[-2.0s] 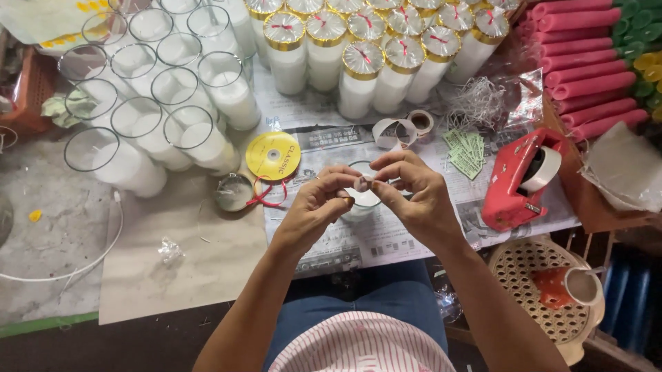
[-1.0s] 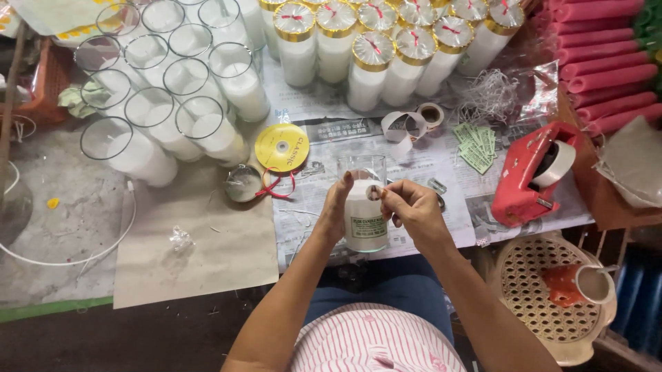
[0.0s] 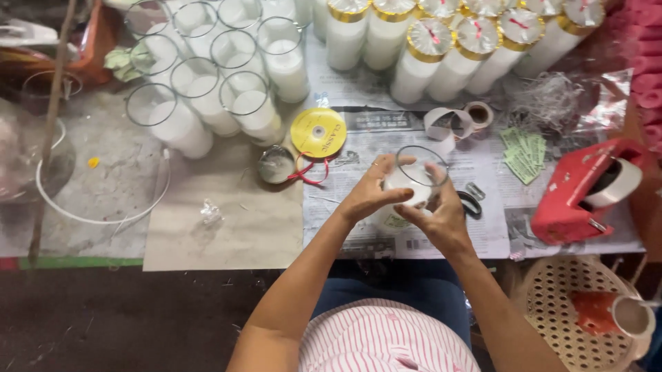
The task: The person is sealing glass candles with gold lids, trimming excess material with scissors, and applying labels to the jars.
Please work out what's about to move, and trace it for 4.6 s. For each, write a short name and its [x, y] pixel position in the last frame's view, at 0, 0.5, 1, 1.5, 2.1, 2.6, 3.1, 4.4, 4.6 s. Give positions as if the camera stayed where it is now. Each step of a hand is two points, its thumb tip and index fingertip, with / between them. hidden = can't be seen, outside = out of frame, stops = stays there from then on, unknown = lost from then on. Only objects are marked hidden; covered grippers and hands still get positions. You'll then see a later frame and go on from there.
roll of gold tape: [276, 164] [274, 166] [308, 226] [380, 247] [385, 254] [384, 257] [384, 255] [378, 233] [377, 233]
left hand: [413, 198]/[411, 160] [279, 191]/[276, 182] [282, 228]/[285, 224] [360, 259]/[368, 244] [364, 259]/[373, 251] [369, 256]/[374, 257] [365, 254]/[371, 256] [384, 254]/[377, 252] [387, 255]/[379, 255]
right hand: [396, 210]/[428, 168] [391, 205]/[434, 164] [438, 216]/[445, 201] [414, 245]/[402, 250] [411, 253]/[402, 255] [398, 257]/[389, 256] [403, 256]/[390, 255] [404, 238]/[397, 229] [402, 236]/[395, 230]

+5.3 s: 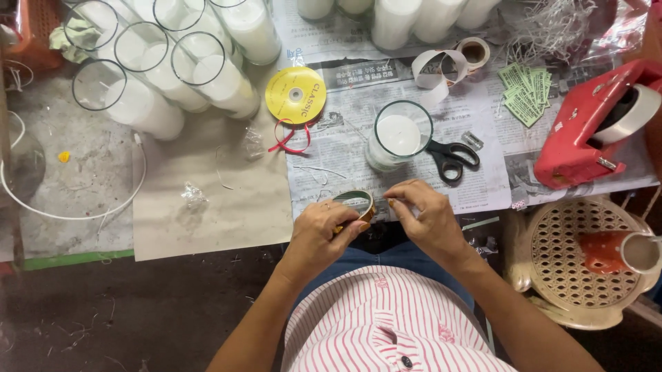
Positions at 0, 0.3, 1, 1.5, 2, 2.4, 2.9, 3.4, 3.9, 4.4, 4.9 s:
roll of gold tape: [353, 208] [356, 209] [351, 210] [355, 215] [358, 215] [354, 216] [368, 196] [315, 146] [319, 142] [323, 139] [325, 134]
left hand: [365, 224]/[360, 223] [371, 226]/[364, 225] [362, 220]/[358, 218] [364, 226]/[362, 223] [370, 227]/[367, 224] [369, 227]/[363, 223] [376, 219]/[372, 214] [340, 164]/[323, 176] [345, 159]/[327, 168] [349, 157]/[331, 164] [349, 155]/[332, 162]
right hand: [391, 200]/[386, 197] [385, 203]/[379, 200] [390, 199]/[385, 194] [378, 216]/[377, 209] [381, 214]/[378, 208] [388, 217]/[384, 218] [408, 189]/[411, 188] [432, 163]/[436, 165] [435, 163]/[439, 164] [438, 158]/[441, 159] [434, 145]/[439, 145]

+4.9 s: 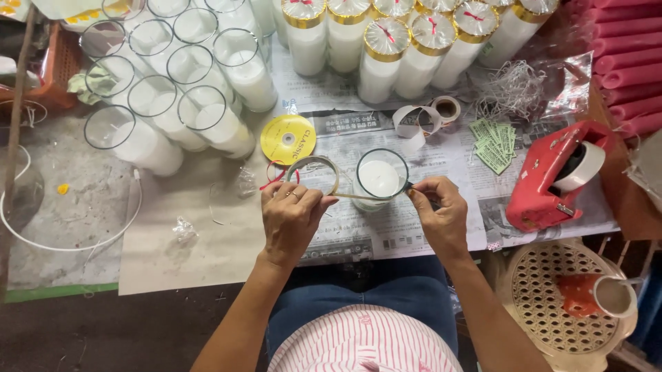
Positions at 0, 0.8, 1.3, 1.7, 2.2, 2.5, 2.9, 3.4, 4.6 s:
roll of gold tape: [312, 178] [314, 183] [311, 177] [322, 156] [328, 166] [327, 167] [333, 184] [322, 150] [327, 188]
left hand: [334, 197]/[319, 203] [333, 202]/[321, 208] [332, 196]/[317, 201] [341, 175]/[327, 181] [355, 186]/[338, 188] [356, 189]/[340, 191] [369, 197]/[351, 207] [342, 175]/[325, 177] [361, 201]/[346, 207]
right hand: [411, 190]/[416, 191] [412, 200]/[409, 180] [364, 205]/[413, 148] [363, 205]/[408, 146] [377, 217]/[397, 142] [356, 206]/[403, 160] [363, 212]/[414, 164] [362, 201]/[409, 166] [354, 214]/[402, 168]

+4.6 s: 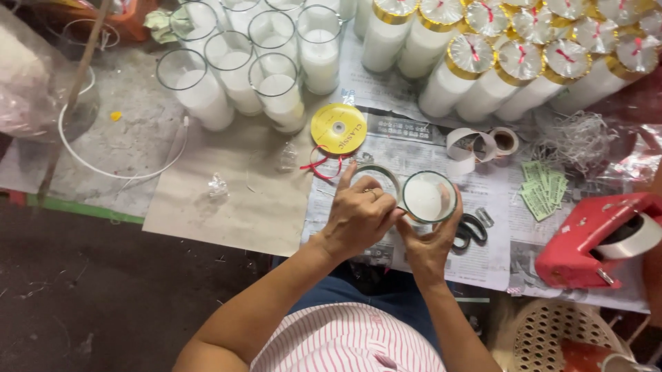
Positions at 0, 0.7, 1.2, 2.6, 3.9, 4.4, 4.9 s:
white candle in a clear glass jar: [424, 200] [424, 197] [420, 201] [416, 196] [409, 193] [410, 196] [409, 199]
roll of gold tape: [373, 186] [375, 190] [389, 156] [364, 193] [363, 173] [361, 181] [342, 146]
left hand: [404, 208]/[386, 210] [403, 207]/[389, 210] [400, 183]/[384, 177] [393, 210]/[379, 215] [388, 197]/[371, 199] [386, 203]/[372, 206] [353, 174]/[341, 172]
right hand: [389, 219]/[452, 187] [394, 208]/[458, 183] [398, 219]/[450, 181] [388, 209]/[450, 181] [404, 224]/[427, 161] [381, 214]/[444, 179] [385, 212]/[441, 178]

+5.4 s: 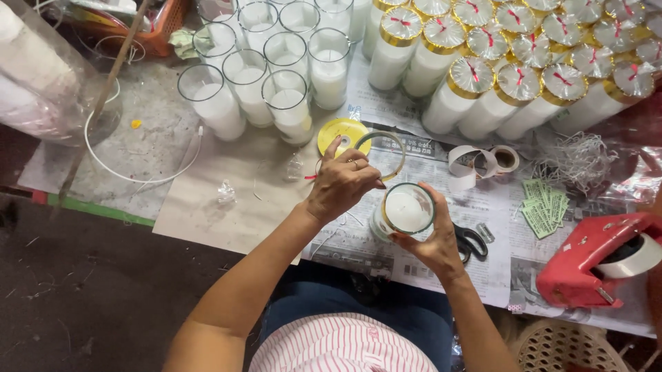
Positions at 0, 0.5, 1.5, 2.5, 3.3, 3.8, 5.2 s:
roll of gold tape: [379, 156] [370, 165] [359, 194] [370, 158] [357, 185] [346, 159] [354, 198]
left hand: [385, 183]/[376, 179] [378, 193]/[369, 189] [387, 216]/[372, 219] [378, 183]/[366, 180] [380, 209]/[365, 211] [354, 186]/[342, 183] [377, 220]/[364, 223]
right hand: [390, 236]/[425, 182] [399, 240]/[416, 181] [383, 232]/[433, 188] [383, 230]/[420, 182] [380, 234]/[437, 191] [382, 229]/[427, 192] [375, 229]/[432, 195]

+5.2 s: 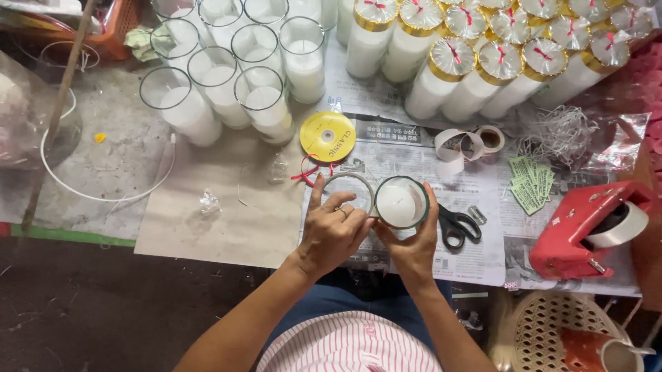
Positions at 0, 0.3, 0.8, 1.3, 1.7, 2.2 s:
white candle in a clear glass jar: [398, 207] [394, 209] [388, 210] stops
roll of gold tape: [345, 197] [325, 156] [363, 155] [357, 160] [337, 174] [335, 187]
left hand: [372, 217]/[359, 222] [336, 182]/[326, 182] [366, 179]/[358, 177] [364, 184]/[360, 182] [352, 198]/[344, 203] [354, 209]/[343, 215]
right hand: [370, 226]/[424, 186] [374, 228]/[418, 187] [380, 239]/[397, 176] [386, 243]/[411, 182] [378, 238]/[388, 175] [438, 261]/[447, 227]

